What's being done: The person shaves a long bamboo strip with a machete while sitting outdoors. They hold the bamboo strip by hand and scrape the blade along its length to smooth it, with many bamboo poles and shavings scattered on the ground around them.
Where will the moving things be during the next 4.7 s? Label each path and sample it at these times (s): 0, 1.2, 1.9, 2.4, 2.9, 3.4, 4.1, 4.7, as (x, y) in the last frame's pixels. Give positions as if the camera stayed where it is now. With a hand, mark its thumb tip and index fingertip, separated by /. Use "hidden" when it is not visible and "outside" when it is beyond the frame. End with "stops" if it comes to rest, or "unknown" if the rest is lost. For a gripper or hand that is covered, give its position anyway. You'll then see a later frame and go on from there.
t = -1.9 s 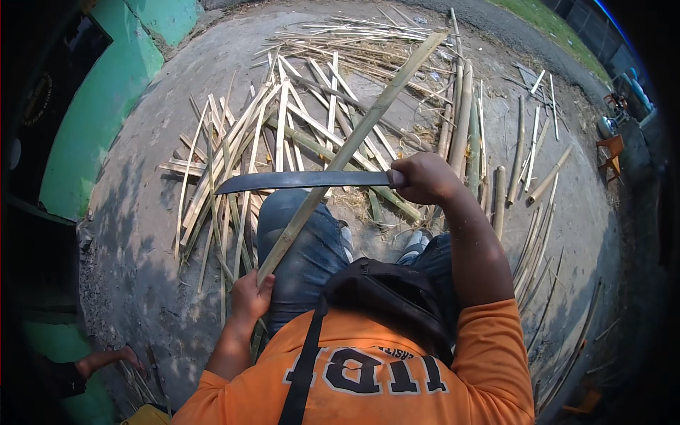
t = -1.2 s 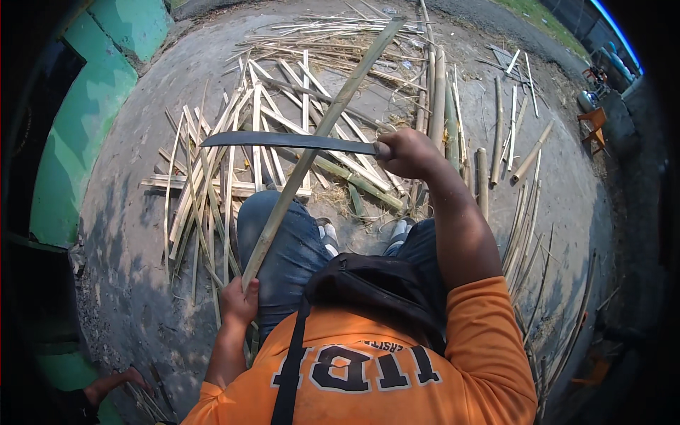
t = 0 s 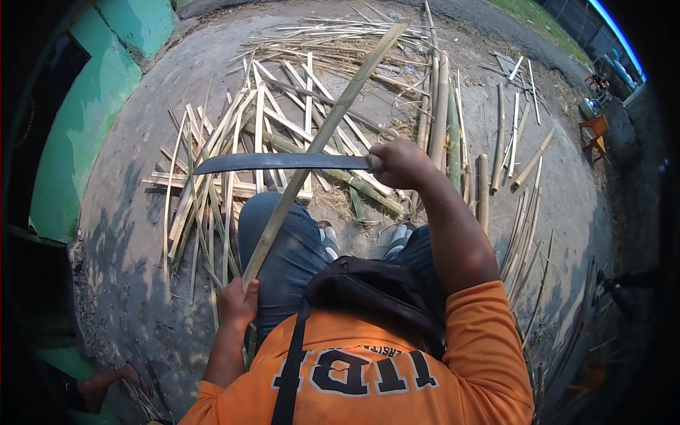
machete: (295, 160) (309, 143) (318, 121) (317, 121) (298, 149) (289, 179) (304, 160) (366, 98)
long flat bamboo strip: (316, 149) (319, 166) (318, 164) (318, 165) (323, 162) (323, 162) (324, 161) (334, 163)
right hand: (378, 167)/(378, 162) (392, 155)/(396, 156) (393, 149)/(394, 149) (392, 149)/(390, 148) (384, 161)/(382, 160) (372, 175)/(375, 172) (385, 166)/(391, 161) (428, 147)/(428, 143)

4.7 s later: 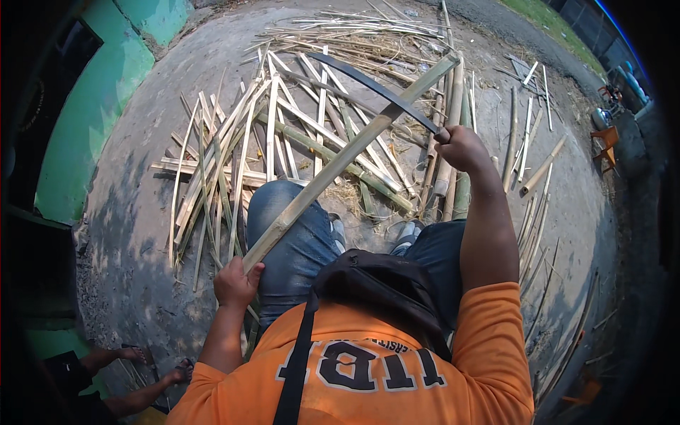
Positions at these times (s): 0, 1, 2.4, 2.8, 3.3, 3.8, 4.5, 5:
machete: (382, 91) (395, 72) (433, 62) (386, 76) (366, 99) (381, 78) (365, 98) (448, 70)
right hand: (442, 144)/(442, 140) (445, 131)/(445, 128) (440, 131)/(445, 134) (439, 135)/(439, 131) (445, 140)/(445, 133) (445, 129)/(446, 129) (441, 129)/(443, 132) (472, 134)/(472, 130)

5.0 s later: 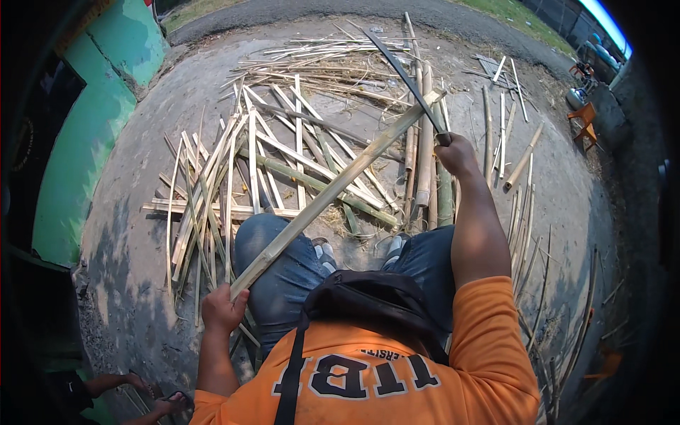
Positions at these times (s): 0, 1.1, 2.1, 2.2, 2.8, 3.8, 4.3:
machete: (410, 84) (409, 79) (456, 112) (455, 112) (440, 105) (282, 203) (284, 205)
long flat bamboo strip: (335, 188) (323, 178) (315, 177) (314, 177) (330, 194) (295, 167) (314, 184)
left hand: (249, 289)/(231, 298) (250, 287)/(234, 294) (252, 295)/(246, 302) (250, 295)/(245, 302) (253, 301)/(242, 301) (242, 285)/(248, 301) (252, 291)/(255, 308)
right hand: (441, 143)/(441, 138) (440, 135)/(441, 134) (446, 148)/(450, 153) (445, 148)/(449, 152) (435, 148)/(441, 153) (359, 197)/(363, 192) (362, 195)/(362, 191)

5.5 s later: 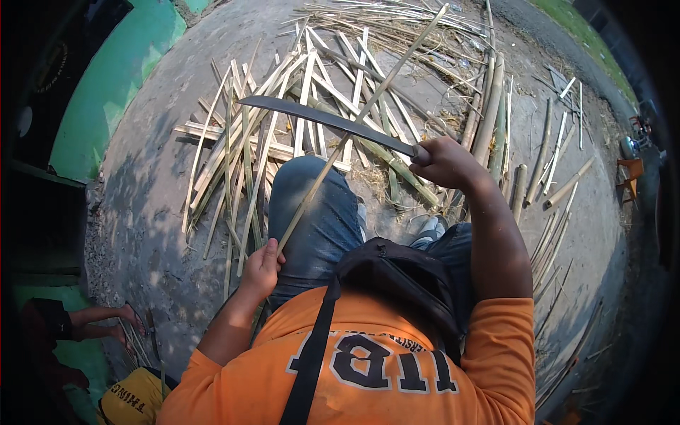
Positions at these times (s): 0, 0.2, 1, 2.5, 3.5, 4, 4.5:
machete: (338, 122) (359, 108) (353, 125) (406, 91) (409, 87) (412, 81) (426, 79)
long flat bamboo strip: (351, 132) (358, 131) (378, 148) (370, 157) (373, 159) (371, 161) (373, 151)
left hand: (273, 238)/(281, 260) (274, 238)/(281, 260) (270, 247)/(272, 264) (264, 251)/(266, 262) stops
right hand: (418, 167)/(427, 163) (430, 157)/(437, 154) (434, 155)/(439, 151) (455, 149)/(458, 149) (456, 138)/(458, 142) (455, 138)/(457, 139) (465, 136)/(465, 134)

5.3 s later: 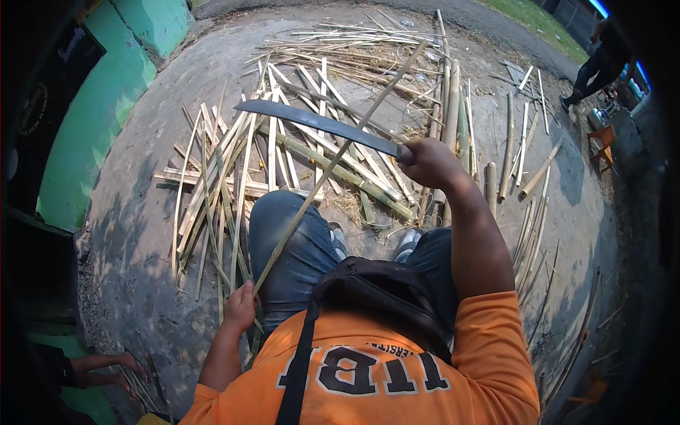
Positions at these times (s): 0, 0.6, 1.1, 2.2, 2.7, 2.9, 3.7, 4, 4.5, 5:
machete: (329, 125) (355, 101) (406, 84) (406, 86) (402, 106) (385, 116) (341, 124) (360, 111) (356, 143) (339, 136)
long flat bamboo strip: (335, 161) (331, 162) (340, 165) (319, 178) (308, 211) (317, 207) (320, 186) (321, 168) (331, 179) (323, 175)
left hand: (248, 279)/(257, 297) (248, 279)/(256, 297) (247, 278)/(255, 295) (221, 285)/(229, 304) (246, 310)/(230, 305) (250, 301)/(232, 289) (253, 292)/(247, 291) (255, 289)/(249, 296) (250, 290)/(241, 299) (251, 290)/(242, 300)
right hand: (406, 155)/(408, 155) (420, 148)/(418, 142) (447, 135)/(447, 133) (449, 144)/(450, 138) (446, 159)/(445, 150) (439, 161)/(439, 152) (413, 157)/(418, 149) (418, 152)/(423, 146) (433, 155)/(433, 150) (422, 153)/(421, 150)

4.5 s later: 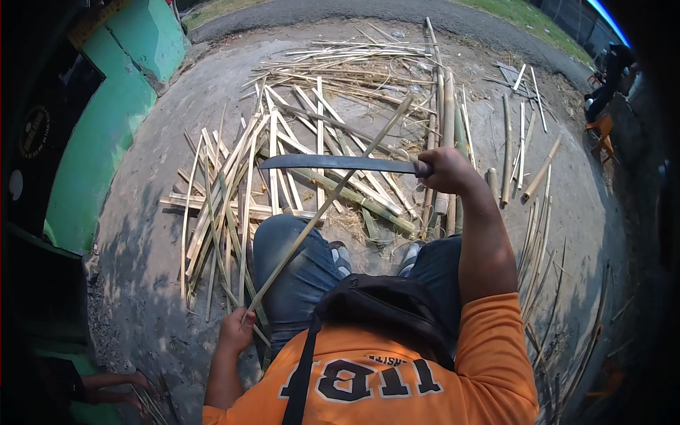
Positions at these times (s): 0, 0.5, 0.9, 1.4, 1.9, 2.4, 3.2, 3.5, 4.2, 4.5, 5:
machete: (351, 163) (333, 158) (397, 99) (397, 99) (392, 90) (351, 122) (331, 159) (366, 105) (386, 85) (426, 93) (332, 108)
long flat bamboo strip: (329, 200) (321, 196) (328, 201) (324, 201) (322, 191) (322, 187) (330, 195) (322, 189) (330, 182) (324, 182) (281, 192)
left hand: (256, 310)/(249, 320) (257, 311)/(250, 321) (259, 308)/(249, 319) (256, 308)/(250, 316) (254, 307)/(253, 319) (251, 304)/(255, 321) (260, 304)/(252, 316) (267, 307)/(257, 313) (258, 304)/(252, 313) (256, 307)/(251, 318) (244, 287)/(257, 314)
right hand: (427, 168)/(427, 164) (415, 168)/(415, 164) (442, 148)/(444, 143) (436, 153)/(443, 147) (435, 139)/(449, 138) (412, 161)/(421, 155) (405, 158)/(411, 157) (432, 138)/(439, 141) (437, 132)/(443, 135) (457, 145)/(459, 142) (399, 153)/(403, 151)

